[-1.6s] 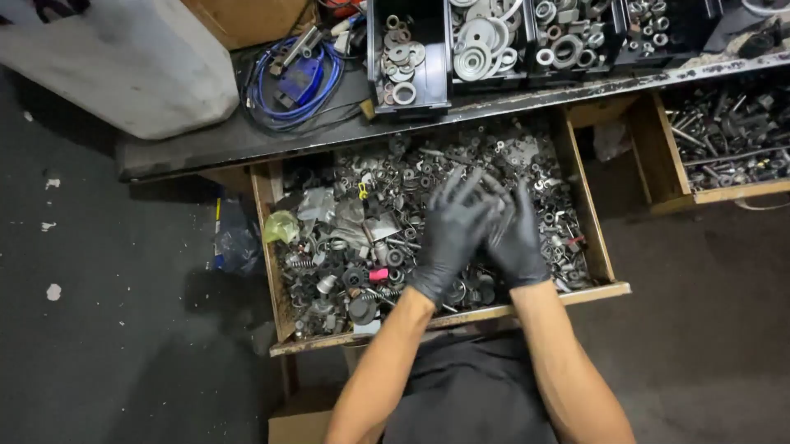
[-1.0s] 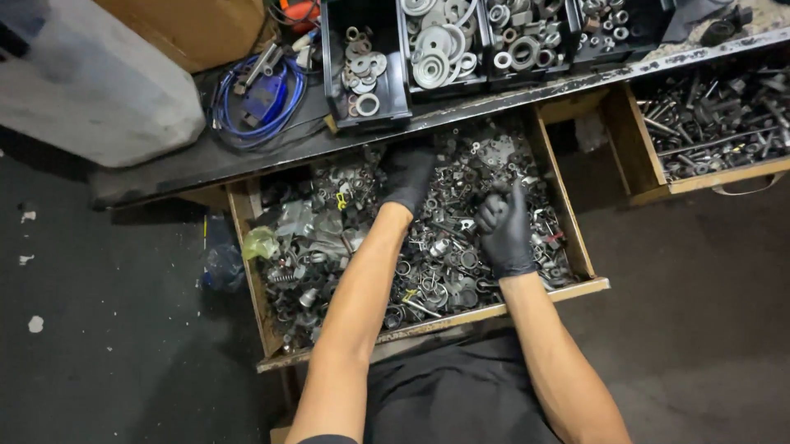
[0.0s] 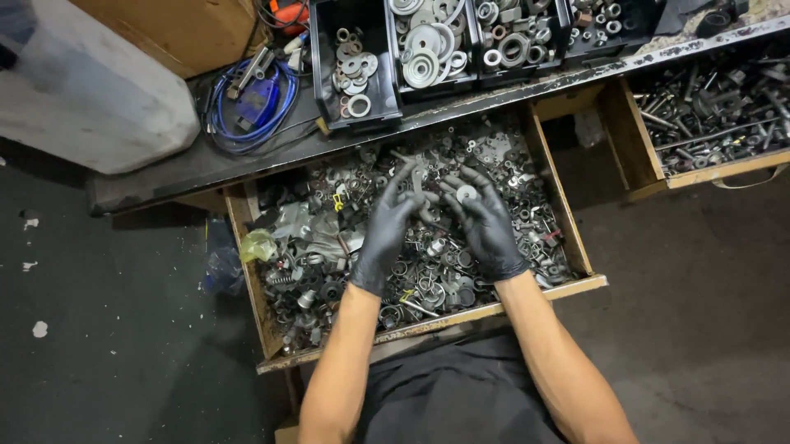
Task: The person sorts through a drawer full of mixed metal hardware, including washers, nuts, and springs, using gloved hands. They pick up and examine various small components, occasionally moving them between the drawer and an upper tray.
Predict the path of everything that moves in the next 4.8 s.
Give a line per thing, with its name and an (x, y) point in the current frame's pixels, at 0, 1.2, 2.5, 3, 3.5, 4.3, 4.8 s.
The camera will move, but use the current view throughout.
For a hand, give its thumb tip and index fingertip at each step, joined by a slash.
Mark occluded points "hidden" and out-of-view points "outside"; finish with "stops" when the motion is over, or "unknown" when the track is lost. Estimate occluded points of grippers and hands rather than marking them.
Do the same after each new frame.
left hand: (421, 196)/(410, 167) (383, 229)/(381, 213) (395, 233)/(429, 212) (397, 175)/(396, 175) (356, 204)/(344, 197) (403, 167)/(396, 165) (407, 159)/(408, 157)
right hand: (464, 202)/(467, 169) (372, 205)/(364, 194) (635, 55)/(622, 48) (430, 184)/(433, 183) (427, 168)/(427, 160) (455, 138)/(429, 150) (491, 127)/(480, 156)

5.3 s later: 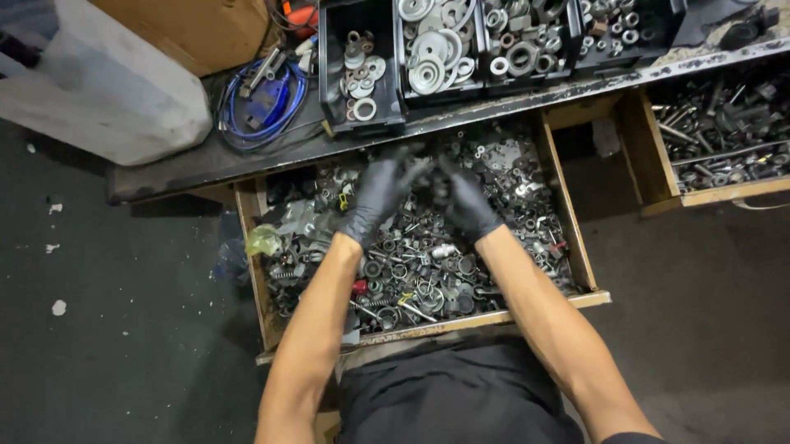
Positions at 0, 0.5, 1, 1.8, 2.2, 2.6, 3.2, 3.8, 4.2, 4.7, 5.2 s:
left hand: (434, 167)/(421, 153) (394, 210)/(394, 207) (392, 242)/(388, 242) (377, 192)/(373, 196) (412, 181)/(404, 175) (433, 200)/(432, 194) (457, 174)/(444, 144) (425, 289)/(403, 262) (445, 264)/(409, 232) (501, 261)/(478, 214) (412, 252)/(402, 221)
right hand: (441, 157)/(429, 169) (501, 131)/(478, 139) (435, 192)/(444, 190) (508, 129)/(498, 152) (473, 132)/(439, 149) (528, 125)/(511, 145) (465, 140)/(456, 167) (483, 137)/(488, 164) (472, 140)/(476, 163) (475, 138)/(481, 162) (482, 136)/(485, 158)

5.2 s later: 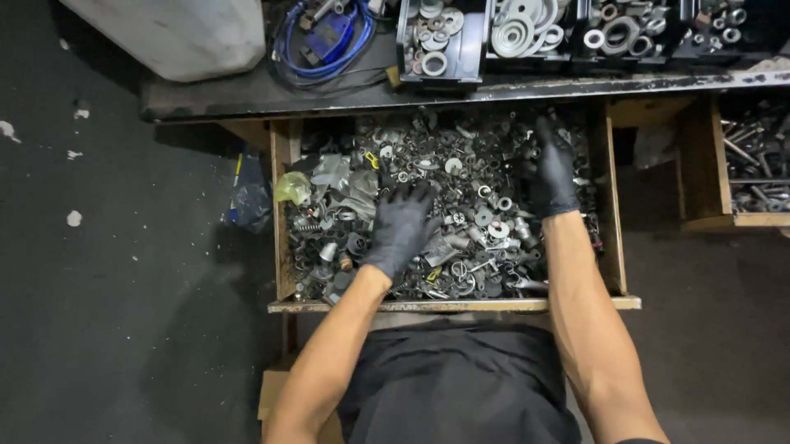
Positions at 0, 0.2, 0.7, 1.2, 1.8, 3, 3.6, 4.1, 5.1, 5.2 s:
left hand: (444, 225)/(439, 193) (442, 216)/(425, 183) (450, 232)/(430, 183) (533, 221)/(523, 188) (483, 236)/(441, 203) (437, 216)/(432, 210) (429, 190)/(425, 187) (425, 188)/(423, 186) (540, 66)/(545, 52) outside
right hand: (540, 118)/(537, 142) (538, 112)/(536, 136) (533, 116)/(529, 142) (535, 113)/(532, 137) (523, 117)/(518, 146) (520, 171)/(508, 202) (522, 169)/(511, 197) (529, 170)/(517, 199) (517, 177)/(505, 179) (523, 179)/(507, 187)

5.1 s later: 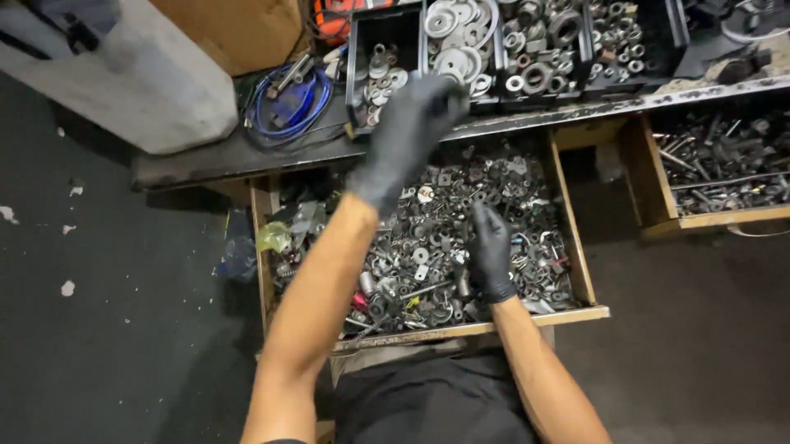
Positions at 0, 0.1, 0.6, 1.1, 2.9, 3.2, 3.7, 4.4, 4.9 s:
handful of small nuts: hidden hidden (476, 231) (477, 225) (487, 226) (496, 228) hidden hidden hidden
left hand: (468, 112)/(470, 100) (443, 54)/(452, 38) (391, 206)/(394, 200) (396, 205)/(392, 207) outside (432, 216)/(436, 193) (390, 276)/(393, 258) (391, 294)/(393, 275) (390, 295)/(393, 275)
right hand: (476, 207)/(466, 209) (480, 208)/(467, 216) (487, 198)/(476, 225) (503, 195)/(474, 201) (516, 208)/(483, 210) (504, 196)/(498, 225) (626, 23)/(611, 19) (502, 15)/outside outside

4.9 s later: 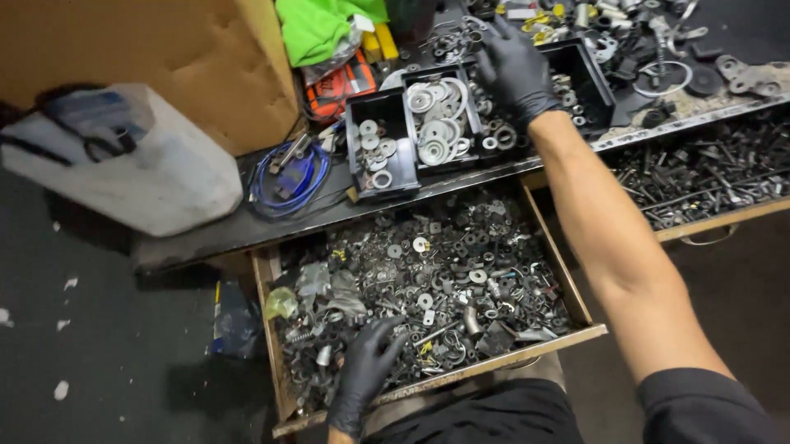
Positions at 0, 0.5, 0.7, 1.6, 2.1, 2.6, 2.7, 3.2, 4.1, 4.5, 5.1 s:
shiny silver washer: (421, 244) (421, 244) (421, 244) (421, 244) (431, 265) (443, 286) (445, 291) (449, 289) hidden hidden hidden
flat grey washer: (394, 250) (394, 250) (394, 250) (394, 250) hidden hidden hidden (447, 279) hidden hidden hidden
small dark wire clip: hidden hidden hidden hidden hidden hidden hidden hidden (403, 263) (410, 289) (424, 276)
left hand: (407, 336)/(405, 318) (409, 338)/(406, 318) (409, 337)/(406, 316) (400, 313)/(397, 295) (400, 249)/(385, 252) (434, 283)/(428, 275) (420, 267)/(416, 261) (400, 237)/(395, 242) (401, 268)/(397, 259) (410, 288)/(406, 287) (422, 277)/(413, 251)
right hand: (476, 57)/(480, 39) (560, 15)/(562, 33) (566, 26)/(574, 40) (463, 235)/(449, 226) (422, 247)/(421, 233) (439, 258)/(424, 257) (445, 254)/(438, 267) (455, 258)/(440, 261) (424, 271)/(417, 262) (405, 297)/(407, 292) (429, 289)/(425, 283)

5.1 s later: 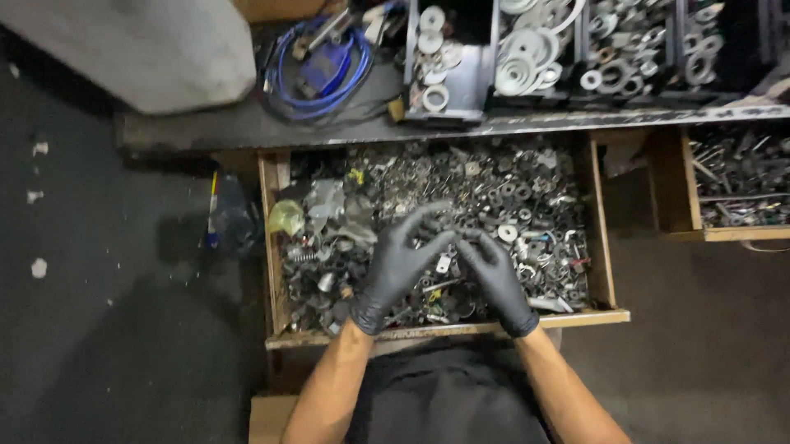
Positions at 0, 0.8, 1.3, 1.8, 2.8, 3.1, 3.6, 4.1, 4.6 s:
shiny silver washer: hidden hidden (525, 250) (519, 254) (508, 263) (486, 258) (479, 254) (472, 250) hidden
flat grey washer: hidden hidden (534, 237) (526, 242) (509, 252) (486, 246) (480, 243) (474, 240) hidden
left hand: (456, 235)/(451, 203) outside (463, 218)/(468, 207) (420, 187)/(422, 164) (414, 166)/(414, 163) (447, 202)/(442, 196) (422, 198)/(421, 193) (457, 226)/(455, 222) (418, 197)/(418, 189)
right hand: (454, 244)/(450, 235) (528, 227)/(511, 228) (545, 215)/(521, 209) (523, 219)/(508, 228) (530, 223)/(501, 225) (511, 215)/(474, 214) (514, 218)/(491, 233) (504, 209)/(468, 210) (512, 218)/(492, 237)

